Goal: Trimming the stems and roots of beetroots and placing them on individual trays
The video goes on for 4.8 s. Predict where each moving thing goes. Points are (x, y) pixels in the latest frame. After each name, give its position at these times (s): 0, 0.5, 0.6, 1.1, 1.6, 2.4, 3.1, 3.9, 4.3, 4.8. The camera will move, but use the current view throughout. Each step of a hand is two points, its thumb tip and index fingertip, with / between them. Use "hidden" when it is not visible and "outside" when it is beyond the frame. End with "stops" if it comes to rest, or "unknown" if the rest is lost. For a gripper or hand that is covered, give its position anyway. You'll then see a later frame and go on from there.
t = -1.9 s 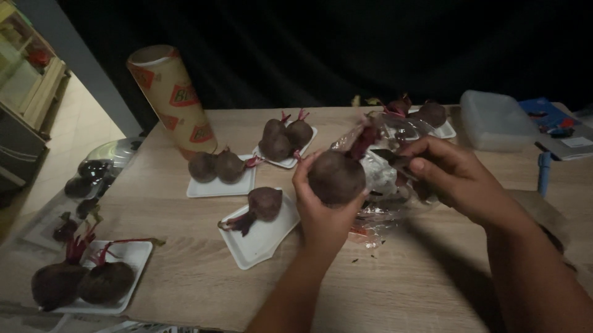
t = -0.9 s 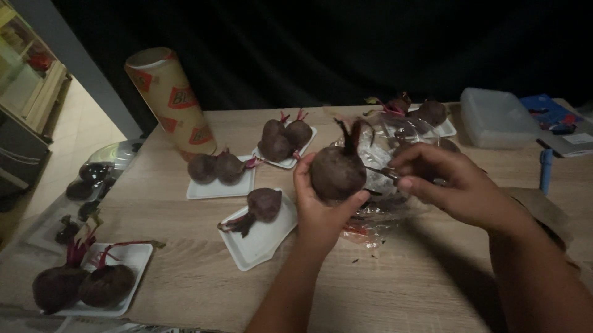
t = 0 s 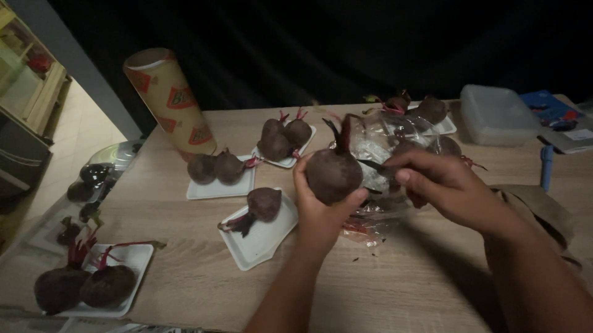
large round beetroot: (334, 175) (339, 175) (339, 174) (342, 176) (339, 175) (341, 177) (341, 175) (344, 178) (347, 180) (353, 175)
green-handled knife: (389, 171) (396, 167) (397, 165) (399, 164) (393, 167) (394, 167) (398, 162) (389, 169) stops
left hand: (364, 194)/(317, 155) (369, 192)/(319, 156) (369, 192)/(320, 157) (378, 194)/(320, 156) (381, 192)/(322, 156) (365, 201)/(323, 156) (377, 198)/(321, 155) (380, 197)/(327, 157) (380, 197)/(328, 158) (376, 190)/(333, 155)
right hand: (400, 176)/(383, 176) (398, 157)/(393, 181) (402, 155)/(395, 178) (405, 153)/(390, 167) (398, 160)/(386, 174) (406, 156)/(390, 170) (406, 154)/(391, 169) (396, 160)/(387, 179) (393, 163)/(382, 179) (395, 158)/(387, 173)

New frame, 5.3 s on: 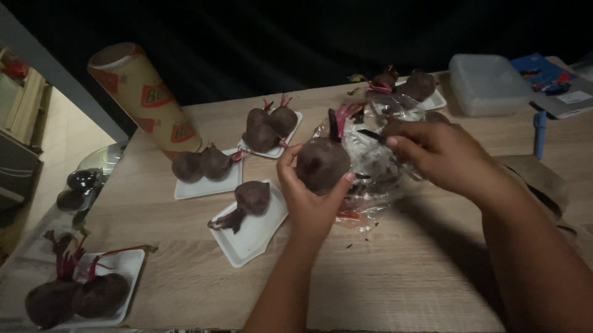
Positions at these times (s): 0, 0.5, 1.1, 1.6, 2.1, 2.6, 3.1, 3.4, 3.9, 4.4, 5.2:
large round beetroot: (323, 165) (322, 165) (335, 163) (337, 166) (338, 165) (335, 167) (335, 169) (334, 167) (334, 166) (339, 169) (332, 164)
green-handled knife: (385, 141) (387, 142) (387, 142) (382, 146) (379, 147) (379, 143) (376, 150) (377, 151) (376, 151) (379, 151) (380, 147)
left hand: (350, 178)/(300, 147) (309, 177)/(297, 148) (352, 186)/(315, 142) (358, 192)/(320, 143) (356, 187)/(318, 143) (328, 182)/(323, 146) (325, 184)/(324, 148) (333, 187)/(320, 143) (339, 187)/(316, 142) (349, 191)/(325, 147) (348, 185)/(313, 143)
right hand: (390, 140)/(386, 148) (395, 147)/(387, 145) (396, 140)/(392, 160) (391, 144)/(401, 167) (385, 150)/(381, 158) (387, 149)/(370, 131) (385, 151)/(371, 161) (388, 148)/(375, 164) (387, 150)/(379, 165) (391, 153)/(376, 156) (390, 148)/(381, 155)

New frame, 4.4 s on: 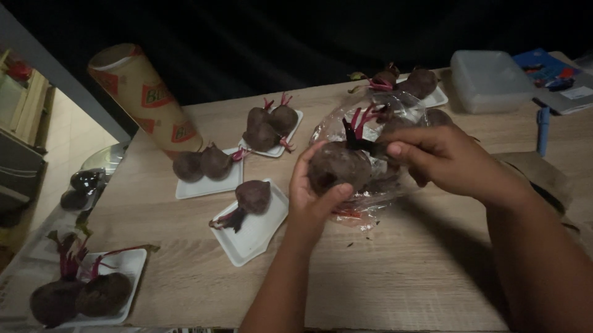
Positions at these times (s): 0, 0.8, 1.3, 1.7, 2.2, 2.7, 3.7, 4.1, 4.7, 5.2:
large round beetroot: (339, 167) (333, 162) (333, 164) (337, 166) (336, 165) (325, 161) (336, 165) (341, 172) (328, 161) (329, 162)
green-handled knife: (380, 149) (381, 144) (378, 148) (378, 148) (379, 148) (399, 138) (402, 142) (401, 145) (402, 146) (389, 123)
left hand: (349, 190)/(325, 146) (349, 184)/(313, 142) (336, 183)/(315, 141) (347, 186)/(322, 142) (357, 182)/(317, 144) (351, 175)/(305, 140) (337, 183)/(329, 147) (338, 189)/(330, 156) (322, 168)/(310, 143) (346, 179)/(309, 142)
right hand: (392, 151)/(377, 154) (391, 145)/(381, 153) (386, 149)/(390, 168) (387, 150)/(383, 167) (383, 144)/(390, 169) (392, 150)/(385, 146) (368, 156)/(374, 145) (372, 154)/(370, 146) (391, 172)/(383, 139) (393, 138)/(388, 124)

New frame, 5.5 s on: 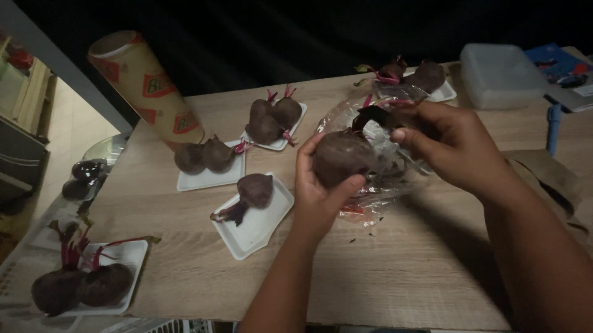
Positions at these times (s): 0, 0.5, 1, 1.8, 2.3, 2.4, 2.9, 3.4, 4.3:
green-handled knife: (391, 120) (398, 130) (397, 130) (393, 138) (400, 125) (419, 112) (398, 138) (384, 139) (381, 146)
left hand: (361, 181)/(326, 137) (362, 180)/(317, 136) (364, 181)/(320, 136) (362, 184)/(331, 134) (360, 172)/(324, 139) (360, 174)/(324, 139) (359, 171)/(310, 135) (330, 172)/(326, 141) (328, 178)/(330, 144)
right hand: (396, 135)/(396, 129) (395, 143)/(386, 121) (399, 142)/(388, 121) (398, 150)/(388, 127) (405, 139)/(398, 133) (407, 137)/(397, 126) (399, 149)/(400, 139) (392, 143)/(400, 152) (387, 141)/(400, 166)

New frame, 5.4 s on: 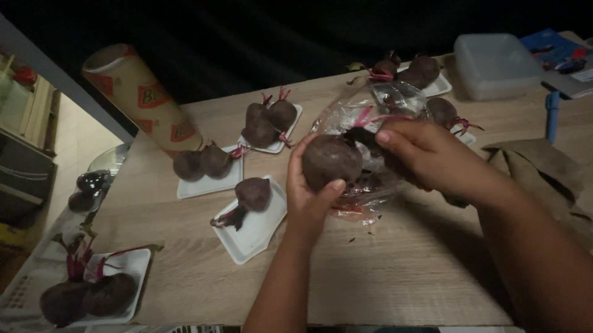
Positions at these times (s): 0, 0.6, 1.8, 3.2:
large round beetroot: (332, 162) (329, 161) (324, 160) (326, 179)
green-handled knife: (376, 145) (373, 137) (374, 152) (390, 147)
left hand: (343, 184)/(316, 139) (353, 171)/(310, 144) (347, 180)/(298, 145) (303, 187)/(332, 150)
right hand: (378, 135)/(392, 160) (380, 135)/(375, 124) (363, 164)/(345, 117) (356, 181)/(361, 103)

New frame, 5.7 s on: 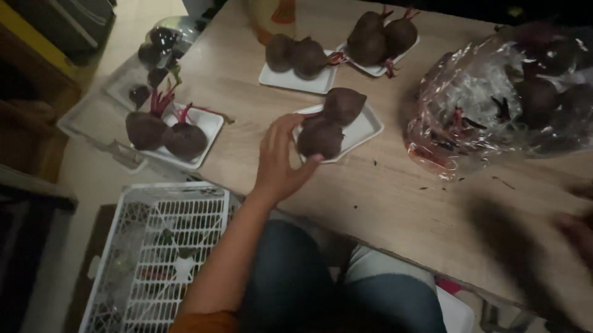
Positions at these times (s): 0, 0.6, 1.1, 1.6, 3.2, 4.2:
small beetroot with dark stalks: (344, 105) (343, 108) (353, 108) (361, 99) hidden hidden
left hand: (319, 154)/(302, 119) (318, 157)/(300, 119) (303, 153)/(291, 122) (322, 164)/(299, 117) (495, 45)/(509, 38) (385, 148)/(423, 80)
right hand: (542, 237)/(529, 210) (362, 120)/(330, 88) (347, 136)/(349, 85) (351, 124)/(361, 79) unknown

